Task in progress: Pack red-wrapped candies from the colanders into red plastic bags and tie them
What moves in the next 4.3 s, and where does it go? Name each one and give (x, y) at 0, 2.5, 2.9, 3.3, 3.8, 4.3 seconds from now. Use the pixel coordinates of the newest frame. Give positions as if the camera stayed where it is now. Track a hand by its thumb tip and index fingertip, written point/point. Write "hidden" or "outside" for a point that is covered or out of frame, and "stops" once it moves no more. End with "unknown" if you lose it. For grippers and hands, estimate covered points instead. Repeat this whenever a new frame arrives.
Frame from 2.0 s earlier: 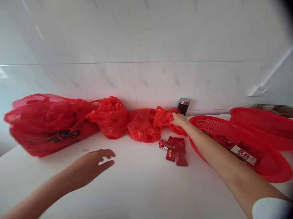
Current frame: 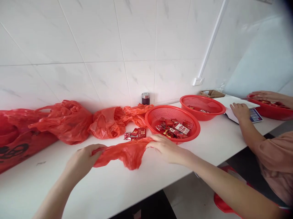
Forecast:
red plastic bag: (126, 152) (149, 165) (142, 163) (135, 161) (130, 165) (123, 161)
handful of red-wrapped candies: hidden (167, 127) (168, 123) (148, 155) (142, 158) (130, 157)
left hand: (104, 152)/(107, 151) (125, 159)/(128, 151) unknown
right hand: (157, 146)/(145, 149) (174, 131)/(170, 128) (165, 119)/(162, 115) (143, 158)/(137, 153) (143, 153)/(135, 152) (142, 160)/(132, 156)

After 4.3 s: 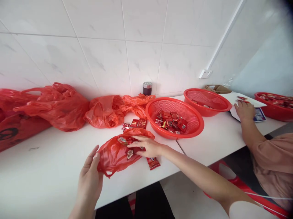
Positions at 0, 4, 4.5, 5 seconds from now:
red plastic bag: (120, 153) (105, 167) (71, 171) outside
red plastic bag: (137, 105) (137, 105) (133, 90) (125, 117)
left hand: (98, 153)/(97, 147) (71, 169)/(73, 159) unknown
right hand: (140, 153)/(130, 148) (126, 127)/(124, 127) (139, 89)/(137, 90) (119, 98)/(120, 98)

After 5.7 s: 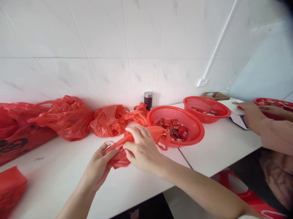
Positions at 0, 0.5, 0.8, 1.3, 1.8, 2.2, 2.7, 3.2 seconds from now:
red plastic bag: (133, 146) (138, 158) (141, 165) (149, 165) (147, 169) (137, 160) (143, 156) (146, 160)
handful of red and gold wrapped candies: hidden hidden (162, 128) (160, 127) (154, 163) (148, 157) (148, 157) (149, 162)
right hand: (128, 149)/(125, 151) (167, 132)/(164, 114) (165, 136)/(161, 123) (164, 129)/(161, 124) (156, 167)/(143, 157) (145, 152)/(143, 137) (174, 140)/(171, 132) (161, 124)/(156, 120)

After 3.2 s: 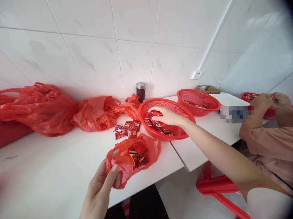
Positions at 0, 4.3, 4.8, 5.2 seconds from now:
red plastic bag: (133, 158) (5, 181) stops
red plastic bag: (128, 109) (114, 117) (105, 154) (118, 156)
left hand: (117, 164)/(120, 163) (105, 117)/(100, 107) (64, 150)/(67, 153) (107, 156)/(113, 153)
right hand: (152, 117)/(147, 112) (104, 102)/(104, 101) unknown

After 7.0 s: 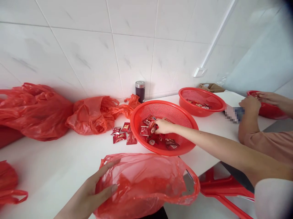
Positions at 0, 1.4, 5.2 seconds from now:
red plastic bag: (146, 184) (124, 190) (107, 196)
handful of red-wrapped candies: (151, 128) (126, 184) hidden
left hand: (116, 179)/(119, 160) (79, 200)/(79, 190) (83, 213)/(103, 179)
right hand: (156, 134)/(152, 129) (171, 194)/(163, 180) (116, 115)/(115, 117)

